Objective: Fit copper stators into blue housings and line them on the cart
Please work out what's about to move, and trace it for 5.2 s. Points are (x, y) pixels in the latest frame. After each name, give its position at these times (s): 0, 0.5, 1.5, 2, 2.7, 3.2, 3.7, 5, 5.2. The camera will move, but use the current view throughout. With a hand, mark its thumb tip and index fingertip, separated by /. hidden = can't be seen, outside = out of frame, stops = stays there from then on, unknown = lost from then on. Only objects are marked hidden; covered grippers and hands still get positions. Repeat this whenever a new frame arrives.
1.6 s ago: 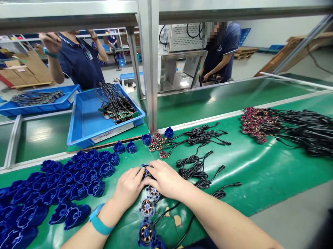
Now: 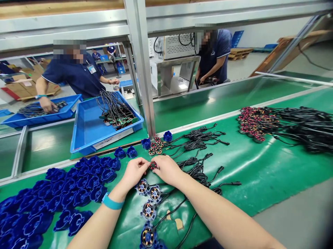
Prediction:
copper stator with black cable: (153, 165) (153, 167) (153, 166) (154, 165) (147, 167) (147, 167) (146, 169) (149, 171) (149, 172)
blue plastic housing: (132, 152) (132, 152) (138, 163) (140, 162) (146, 168) (147, 168) (147, 169) (149, 172) (150, 172)
left hand: (152, 162)/(149, 166) (152, 164)/(149, 166) (145, 164)/(139, 157) (143, 166)/(140, 155) (149, 173)/(148, 161) (149, 172)/(146, 161) (149, 173)/(150, 165) (153, 178)/(152, 168) (154, 178)/(153, 169)
right hand: (153, 171)/(152, 164) (151, 174)/(150, 166) (152, 173)/(152, 165) (153, 170)/(153, 164) (147, 172)/(146, 165) (155, 168)/(155, 171) (159, 166)/(156, 166) (154, 164)/(162, 174) (155, 160)/(161, 171)

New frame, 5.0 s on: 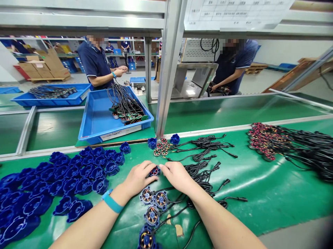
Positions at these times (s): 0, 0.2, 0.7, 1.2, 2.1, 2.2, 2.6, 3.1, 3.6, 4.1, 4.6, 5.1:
copper stator with black cable: (154, 171) (155, 171) (153, 171) (153, 170) (153, 172) (153, 172) (153, 172) (152, 171) (154, 171) (153, 172) (152, 172) (151, 179)
blue plastic housing: (154, 172) (155, 172) (153, 172) (153, 170) (153, 172) (153, 172) (153, 172) (152, 172) (154, 171) (153, 172) (152, 172) (151, 180)
left hand: (158, 179)/(157, 168) (158, 178)/(158, 169) (157, 176)/(156, 167) (158, 176)/(156, 168) (158, 177)/(157, 169) (158, 177)/(157, 169) (159, 177)/(156, 169) (158, 179)/(155, 168) (159, 176)/(157, 171) (158, 178)/(155, 169) (158, 180)/(150, 174) (152, 157)/(150, 156)
right hand: (160, 164)/(168, 176) (162, 161)/(167, 173) (159, 164)/(165, 176) (156, 166)/(160, 178) (153, 168)/(159, 178) (153, 168)/(159, 178) (153, 170)/(160, 179) (154, 169)/(156, 168) (158, 167)/(158, 168) (154, 178)/(154, 168) (159, 165)/(159, 161) (160, 167)/(163, 159)

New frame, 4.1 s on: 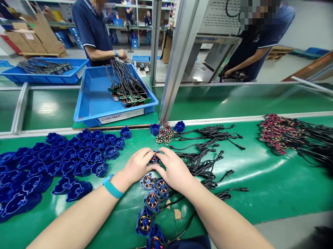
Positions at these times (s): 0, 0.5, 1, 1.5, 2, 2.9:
copper stator with black cable: (155, 158) (153, 159) (153, 168) stops
blue plastic housing: (155, 158) (153, 159) (153, 169) stops
copper stator with black cable: (159, 140) (159, 140) (160, 146) (160, 149) (165, 132) (152, 149)
blue plastic housing: (155, 129) (155, 129) (155, 129) (150, 139) (150, 148) (151, 150)
left hand: (159, 165)/(156, 155) (159, 168)/(151, 161) (154, 144)/(151, 142) (153, 145)/(149, 144) (151, 153)/(150, 142) (151, 155)/(151, 140)
right hand: (155, 164)/(155, 154) (161, 153)/(161, 149) (162, 154)/(165, 146) (160, 156)/(163, 148) (165, 140)/(164, 130) (153, 152)/(150, 143)

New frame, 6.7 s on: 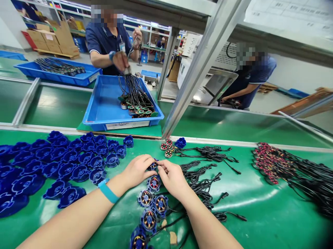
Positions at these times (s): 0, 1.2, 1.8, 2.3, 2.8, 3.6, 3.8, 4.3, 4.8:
copper stator with black cable: (153, 166) (153, 166) (153, 165) (155, 167) (158, 170) (153, 168) (151, 173) (149, 180) (149, 180)
blue plastic housing: (152, 167) (153, 166) (153, 166) (155, 167) (158, 170) (153, 168) (151, 173) (149, 180) (149, 180)
copper stator with black cable: (169, 154) (169, 154) (169, 154) (169, 154) (169, 154) (169, 154) (169, 154) (166, 161) (166, 161)
blue plastic housing: (129, 141) (129, 141) (129, 141) (129, 141) (129, 141) (129, 141) (129, 141) (129, 141) (144, 148)
left hand: (156, 173)/(156, 164) (156, 173)/(155, 164) (157, 176)/(154, 162) (158, 178)/(154, 163) (161, 182)/(154, 170) (156, 173)/(155, 168) (159, 177)/(152, 174) (145, 152)/(142, 142) (154, 169)/(154, 158)
right hand: (159, 166)/(155, 165) (158, 168)/(154, 168) (163, 173)/(154, 166) (157, 166)/(157, 164) (158, 166)/(161, 170) (150, 176)/(152, 167) (156, 172)/(155, 168) (167, 164)/(167, 161) (165, 165)/(169, 163)

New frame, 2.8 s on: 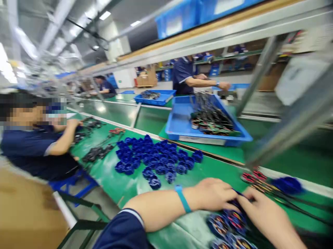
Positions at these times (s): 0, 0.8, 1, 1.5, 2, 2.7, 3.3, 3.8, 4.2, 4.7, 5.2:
copper stator with black cable: (235, 201) (228, 194) (226, 197) (223, 205) stops
blue plastic housing: (235, 201) (229, 194) (226, 197) (223, 206) stops
copper stator with black cable: (254, 187) (254, 187) (254, 187) (250, 195) (251, 196) (248, 176) (230, 190) (228, 188) (229, 190) (228, 190) (230, 188)
blue plastic housing: (197, 156) (197, 156) (197, 156) (197, 153) (215, 166) (217, 165) (217, 165) (217, 165) (217, 165) (217, 165) (218, 168)
left hand: (242, 217)/(228, 197) (235, 201)/(233, 194) (241, 207)/(228, 199) (218, 170)/(214, 158) (230, 195)/(231, 182) (232, 192)/(232, 181) (230, 183)/(232, 183) (230, 182)/(231, 183) (232, 186)/(236, 187) (233, 186)/(235, 189) (218, 173)/(218, 160)
right hand: (236, 194)/(242, 202) (226, 199)/(228, 191) (236, 198)/(233, 193) (253, 200)/(253, 196) (250, 199)/(257, 200) (257, 186)/(259, 182) (228, 190)/(235, 192) (227, 192)/(236, 192) (229, 191)/(236, 192) (230, 192)/(236, 192) (231, 190)/(236, 189)

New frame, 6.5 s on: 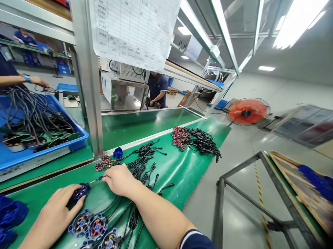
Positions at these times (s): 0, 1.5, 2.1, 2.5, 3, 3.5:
copper stator with black cable: (80, 191) (83, 200) (84, 200) (84, 200) (84, 200) (85, 202)
blue plastic housing: (80, 192) (83, 201) (83, 200) (82, 201) (83, 200) (85, 202)
left hand: (84, 198)/(81, 187) (86, 205)/(88, 194) (89, 205)/(89, 191) (89, 203)/(90, 192) (90, 204)/(90, 192) (89, 207)/(88, 194)
right hand: (101, 180)/(104, 180) (95, 187)/(96, 189) (86, 195)/(88, 187) (83, 196)/(88, 186) (81, 199)/(86, 192) (85, 198)/(90, 194)

